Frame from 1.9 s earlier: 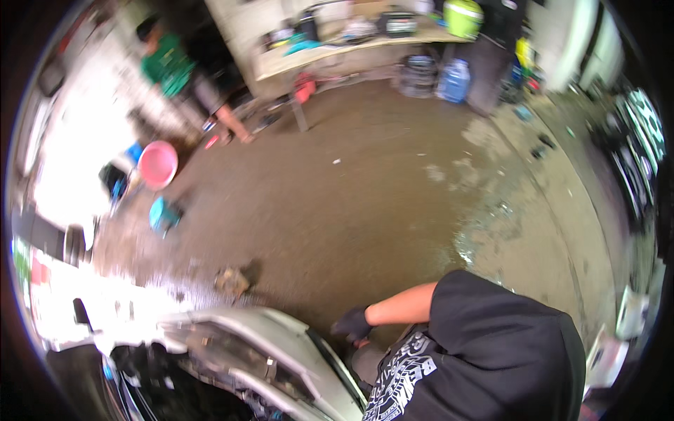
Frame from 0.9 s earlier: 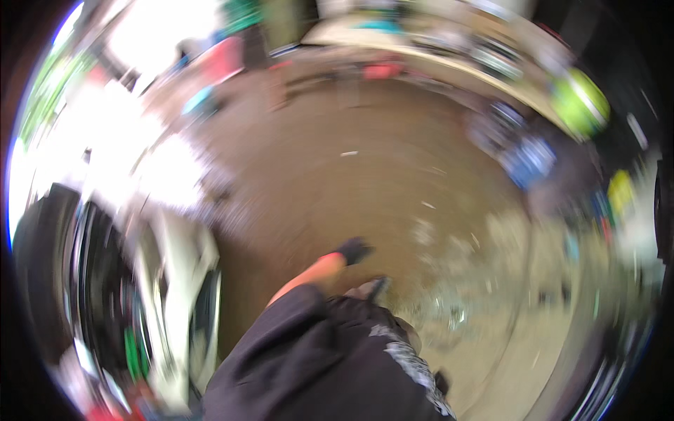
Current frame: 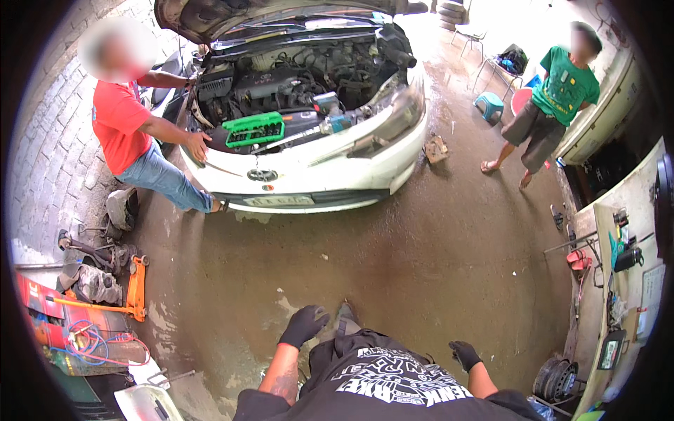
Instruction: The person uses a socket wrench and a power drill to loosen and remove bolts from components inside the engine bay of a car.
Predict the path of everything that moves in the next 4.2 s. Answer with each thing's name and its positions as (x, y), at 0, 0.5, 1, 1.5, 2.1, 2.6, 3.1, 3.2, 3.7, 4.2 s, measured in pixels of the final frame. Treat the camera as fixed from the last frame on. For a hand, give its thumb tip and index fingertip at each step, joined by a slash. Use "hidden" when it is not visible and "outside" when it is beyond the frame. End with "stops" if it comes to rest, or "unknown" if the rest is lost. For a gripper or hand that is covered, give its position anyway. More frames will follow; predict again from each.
left hand: (328, 317)/(321, 309) (306, 232)/(299, 230) (315, 133)/(308, 134) (311, 91)/(306, 88) (348, 39)/(345, 36) (330, 41)/(331, 39) (327, 38)/(330, 35) (327, 36)/(328, 32) (344, 91)/(342, 88) (322, 130)/(320, 136)
right hand: (451, 349)/(451, 345) (434, 246)/(440, 245) (382, 100)/(384, 90) (380, 105)/(378, 97) (380, 108)/(379, 100) (380, 107)/(378, 98) (378, 107)/(376, 98) (379, 109)/(377, 99) (381, 108)/(378, 97) (378, 100)/(375, 91)

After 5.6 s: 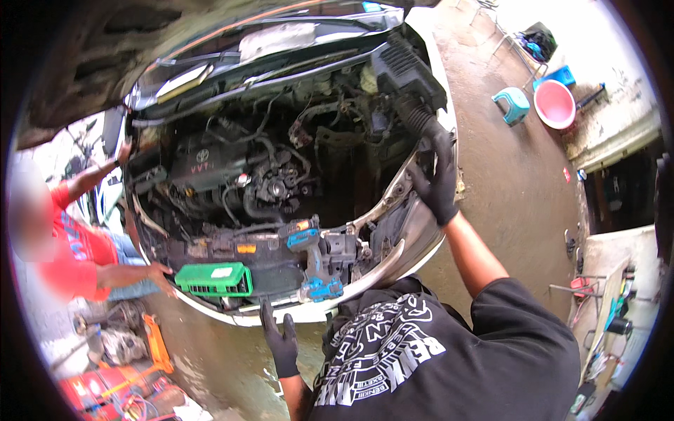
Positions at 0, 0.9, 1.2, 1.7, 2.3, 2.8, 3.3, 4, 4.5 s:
black air filter housing cover with intake hose: (406, 82) (393, 77) (401, 87) (395, 83) stops
left hand: (289, 315)/(266, 302) (321, 325)/(298, 319) (322, 331)/(301, 325) (316, 321)/(296, 317) (281, 253)/(262, 249) stops
right hand: (411, 166)/(439, 137) (409, 124)/(409, 115) (433, 101)/(434, 89) (415, 95)/(420, 67) (393, 208)/(384, 191) (400, 214)/(390, 202) (400, 218)/(391, 204) (403, 223)/(394, 208) (314, 83)/(313, 57)

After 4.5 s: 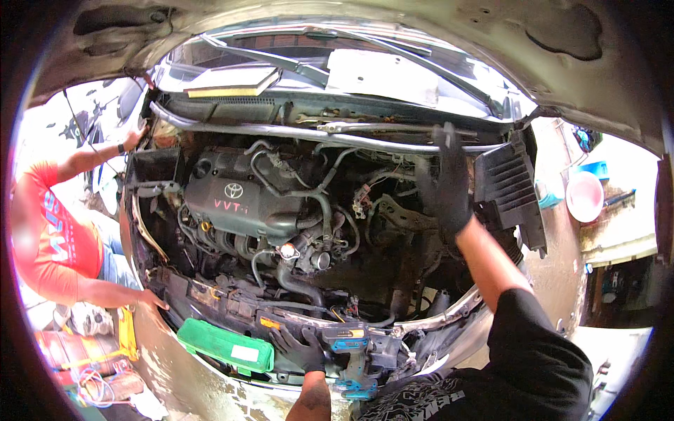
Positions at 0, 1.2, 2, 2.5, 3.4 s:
left hand: (305, 329)/(281, 325) (316, 317)/(297, 308) (361, 362)/(343, 345) (354, 407)/(338, 399) (309, 312)/(291, 301)
right hand: (425, 166)/(440, 134) (406, 207)/(408, 187) outside (500, 396)/(497, 399) (461, 392)/(460, 390)

